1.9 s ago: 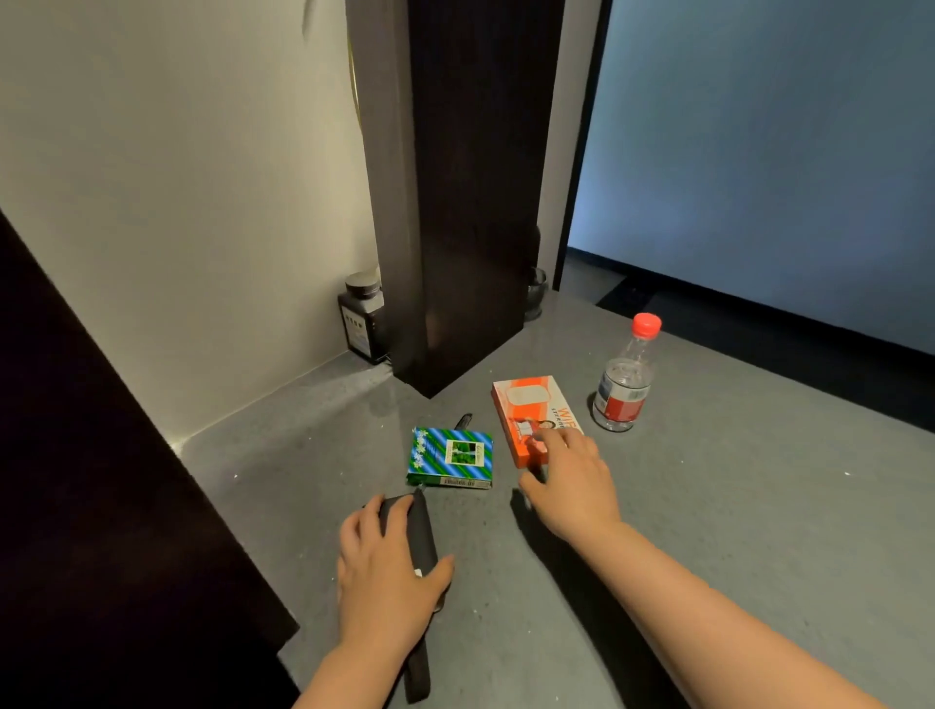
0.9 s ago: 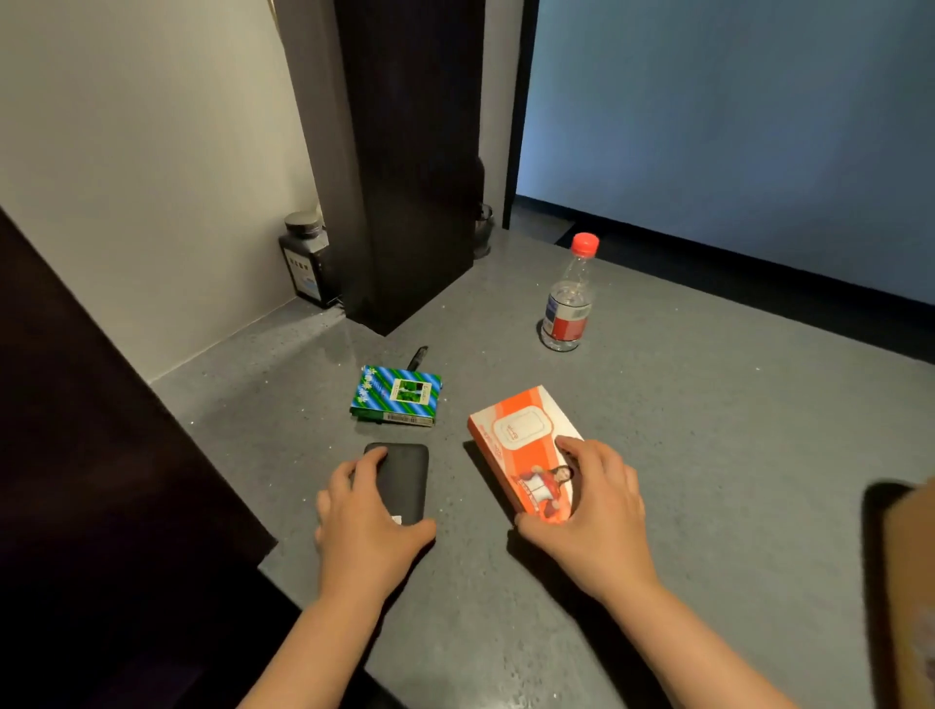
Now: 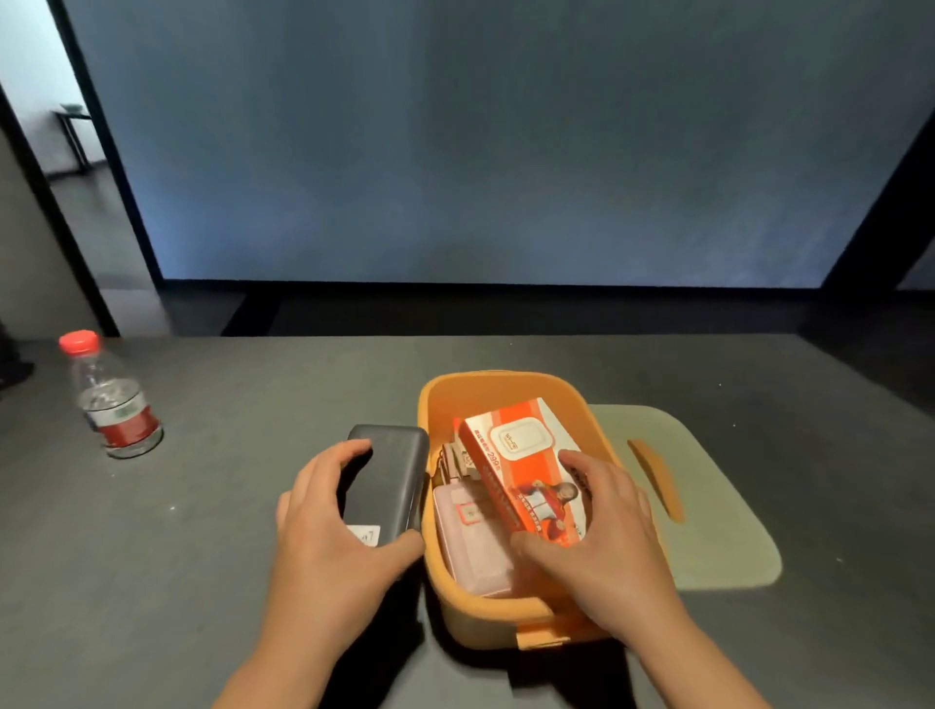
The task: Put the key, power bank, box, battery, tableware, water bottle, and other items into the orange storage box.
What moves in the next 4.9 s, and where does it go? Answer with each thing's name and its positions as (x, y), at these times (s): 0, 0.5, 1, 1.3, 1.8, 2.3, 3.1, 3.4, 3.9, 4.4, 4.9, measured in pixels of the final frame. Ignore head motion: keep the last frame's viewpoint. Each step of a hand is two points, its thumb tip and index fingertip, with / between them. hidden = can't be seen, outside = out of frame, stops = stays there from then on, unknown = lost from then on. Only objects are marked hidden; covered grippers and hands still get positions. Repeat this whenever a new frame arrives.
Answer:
black power bank with strap: (383, 490) (401, 446) (460, 427) (532, 437) (579, 473) (556, 519) (543, 527) (538, 528) (545, 540) stops
orange and white WiFi box: (529, 471) (497, 427) (504, 430) stops
left hand: (418, 536)/(379, 441) (444, 495)/(402, 404) (489, 481)/(465, 394) (564, 488)/(538, 399) (490, 474)/(484, 437) (492, 476)/(486, 443) (491, 476)/(484, 444) (493, 478)/(488, 448) (458, 471)/(456, 443) (134, 594)/(123, 557) outside
right hand: (510, 536)/(556, 446) (511, 465)/(501, 402) (518, 456)/(510, 397) (537, 432)/(528, 429) (579, 441)/(570, 450) (539, 481)/(554, 503) (541, 576)/(539, 484) (541, 583)/(533, 491) (491, 492)/(481, 442) (165, 595)/(162, 546) outside

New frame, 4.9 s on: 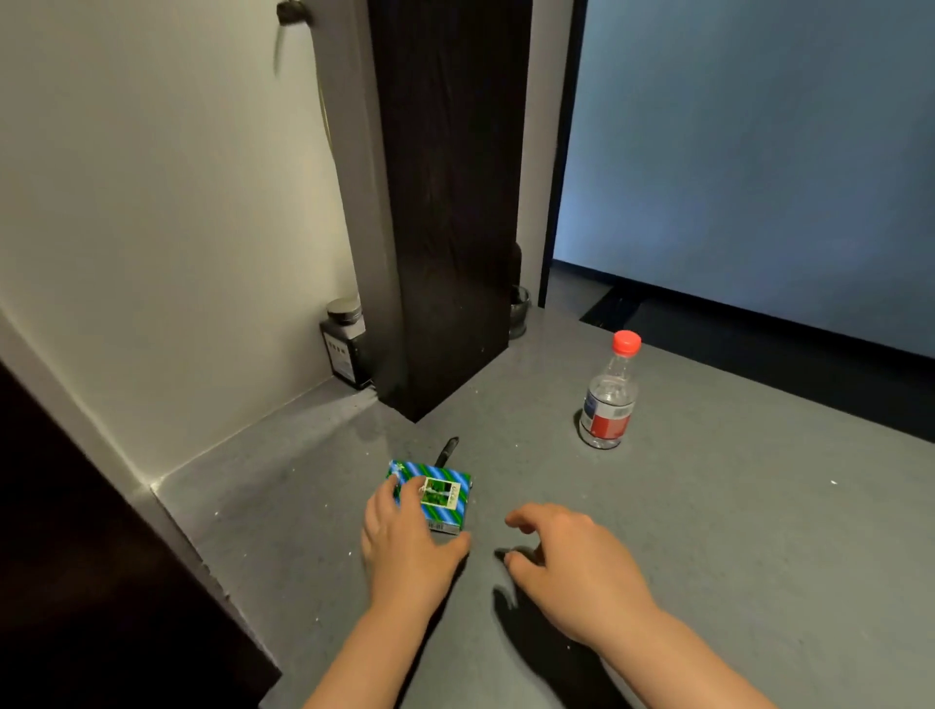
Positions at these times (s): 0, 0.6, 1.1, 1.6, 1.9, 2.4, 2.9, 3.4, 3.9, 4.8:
green and blue striped box: (431, 494) (368, 462) (378, 472) (816, 588) outside outside outside outside outside outside
black pen: (446, 455) (438, 462) (473, 495) outside outside outside outside hidden hidden hidden
left hand: (468, 526)/(418, 469) (414, 489)/(343, 434) (425, 506)/(357, 439) (881, 700)/(781, 516) outside outside outside outside outside outside
right hand: (505, 546)/(497, 507) (439, 479)/(431, 453) (481, 502)/(485, 483) outside outside outside outside outside outside outside

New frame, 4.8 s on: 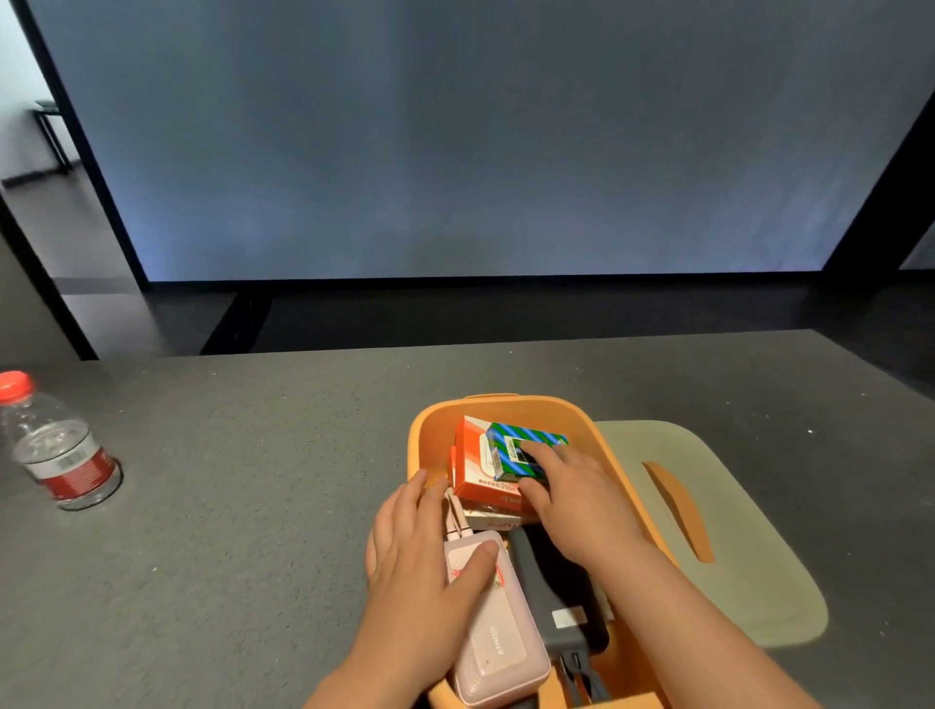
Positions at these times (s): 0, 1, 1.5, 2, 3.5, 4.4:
green and blue striped box: (527, 452) (334, 472) stops
water bottle with red cap: (60, 447) (60, 447) (53, 452) (114, 464) (568, 578) (587, 586)
left hand: (487, 541)/(444, 462) (129, 584)/(123, 537) outside (23, 476)/(5, 433) (528, 589)/(510, 513) (516, 574)/(510, 506)
right hand: (521, 469)/(525, 430) (207, 543)/(202, 478) outside (61, 418)/(84, 397) (542, 468)/(552, 452) (545, 546)/(550, 476)

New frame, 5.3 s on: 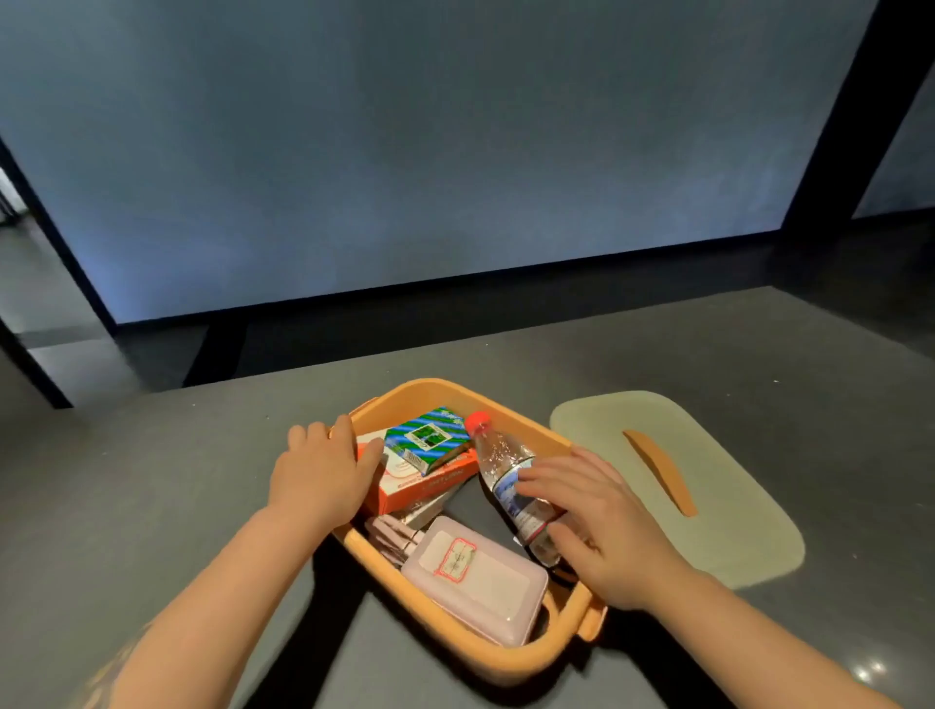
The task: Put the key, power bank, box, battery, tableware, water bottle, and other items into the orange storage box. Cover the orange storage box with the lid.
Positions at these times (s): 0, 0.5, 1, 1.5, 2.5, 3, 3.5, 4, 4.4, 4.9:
orange storage box: (456, 526) (401, 546) (372, 530) (369, 517) (371, 513) (366, 548) stops
cream lid with orange handle: (668, 479) (668, 479) (668, 479) (668, 479) (676, 481) (541, 387) (361, 485) stops
left hand: (376, 439)/(351, 431) (298, 555)/(263, 530) (394, 534)/(366, 492) (392, 519)/(365, 481) (550, 479)/(528, 431) (402, 486)/(388, 434) (294, 532)/(281, 479) (417, 451)/(408, 406) (456, 466)/(453, 428) (454, 465)/(451, 429)
right hand: (555, 528)/(514, 492) (517, 463)/(523, 418) (518, 501)/(517, 440) (502, 478)/(514, 424) (675, 463)/(663, 442) (538, 368)/(528, 328) (376, 451)/(358, 425) (471, 448)/(456, 416) (500, 471)/(507, 457) (497, 465)/(500, 455)

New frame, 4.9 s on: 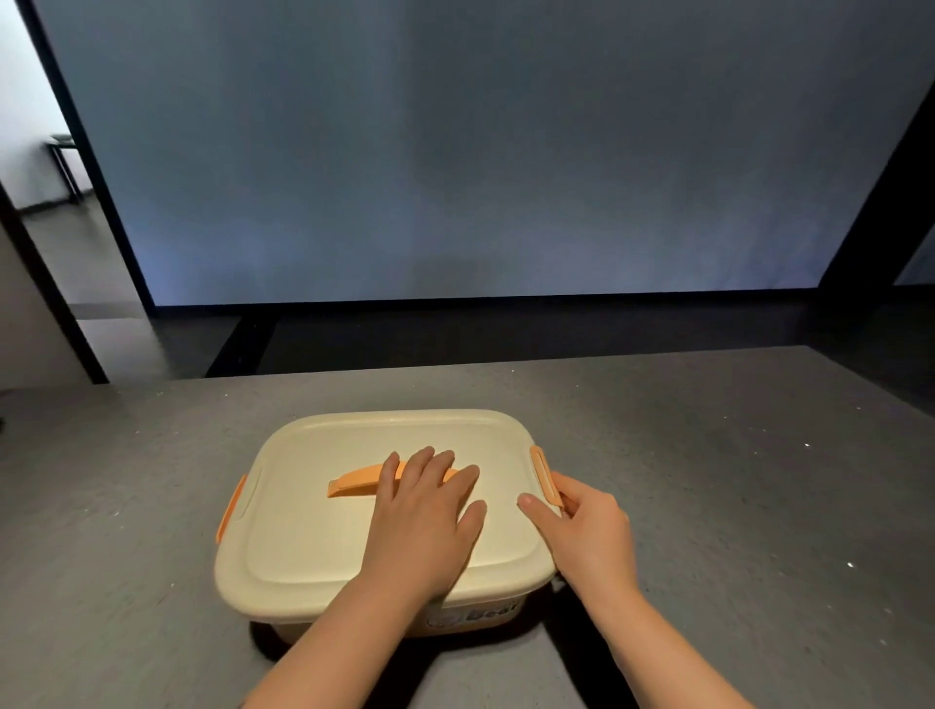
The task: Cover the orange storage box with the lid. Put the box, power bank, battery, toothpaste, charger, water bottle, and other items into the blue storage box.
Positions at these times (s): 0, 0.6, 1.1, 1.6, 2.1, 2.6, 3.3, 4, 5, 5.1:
orange storage box: (392, 563) (392, 563) (392, 563) (392, 563) (392, 563) (405, 563) (116, 579) outside hidden hidden
cream lid with orange handle: (390, 501) (399, 500) (405, 498) (410, 497) (396, 500) (399, 501) (125, 519) outside hidden hidden
left hand: (481, 490)/(481, 454) (287, 516)/(274, 464) (254, 521)/(251, 501) (247, 516)/(264, 495) (359, 538)/(365, 504) (401, 542)/(407, 499) (187, 585)/(218, 550) (157, 593)/(200, 549) unknown
right hand: (522, 496)/(526, 486) (359, 522)/(344, 470) (293, 520)/(282, 479) (296, 512)/(280, 480) (457, 495)/(448, 445) (500, 478)/(510, 430) (271, 514)/(331, 462) (214, 592)/(265, 519) unknown

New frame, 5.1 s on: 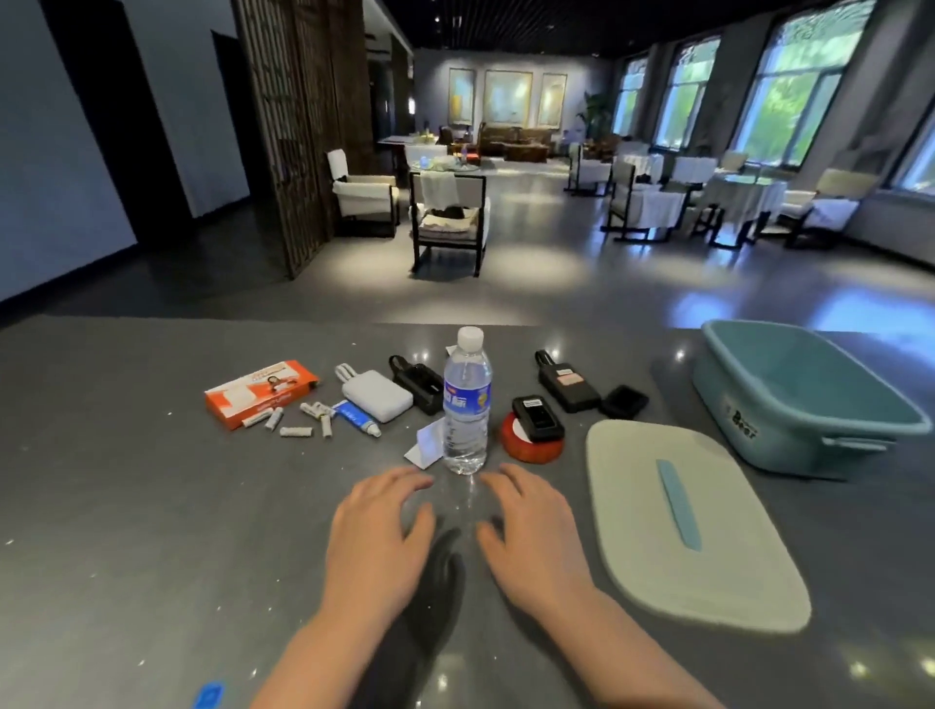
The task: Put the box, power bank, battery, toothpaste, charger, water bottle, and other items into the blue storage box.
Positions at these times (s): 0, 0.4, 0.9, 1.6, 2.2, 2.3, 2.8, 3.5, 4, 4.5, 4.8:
blue storage box: (801, 398) (801, 398) (801, 398) (813, 399) (809, 424) (799, 444) (420, 651) (144, 564) (98, 570) (147, 511) (147, 511)
left hand: (428, 511)/(435, 486) (541, 470)/(553, 450) (704, 500)/(711, 478) (725, 457)/(729, 438) (791, 425)/(746, 380) (784, 462)/(747, 414) outside/(319, 703) (160, 604)/(169, 620) (191, 466)/(206, 460) (223, 385)/(227, 375) (275, 384)/(260, 365)
right hand: (479, 532)/(477, 482) (595, 497)/(604, 451) (796, 471)/(806, 427) (810, 445)/(829, 445) (869, 478)/(899, 477) (858, 509)/(894, 509) outside (257, 592)/(271, 576) (217, 579)/(217, 579) (326, 411)/(327, 386) (357, 394)/(374, 371)

